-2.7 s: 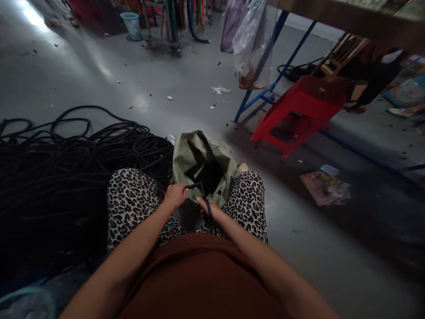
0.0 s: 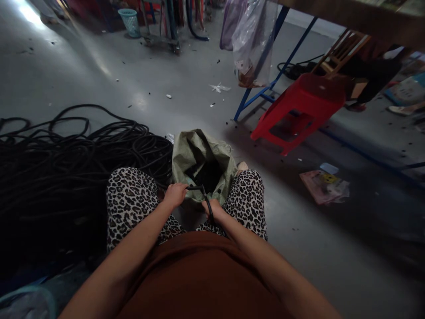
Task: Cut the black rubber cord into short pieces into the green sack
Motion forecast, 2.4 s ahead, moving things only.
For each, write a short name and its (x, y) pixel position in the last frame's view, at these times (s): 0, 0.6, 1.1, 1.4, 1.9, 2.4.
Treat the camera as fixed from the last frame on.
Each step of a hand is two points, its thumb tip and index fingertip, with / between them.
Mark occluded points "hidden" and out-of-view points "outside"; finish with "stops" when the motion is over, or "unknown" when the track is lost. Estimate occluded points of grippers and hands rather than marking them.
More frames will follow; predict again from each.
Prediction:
right hand: (202, 204)/(202, 208) (197, 197)/(199, 208) stops

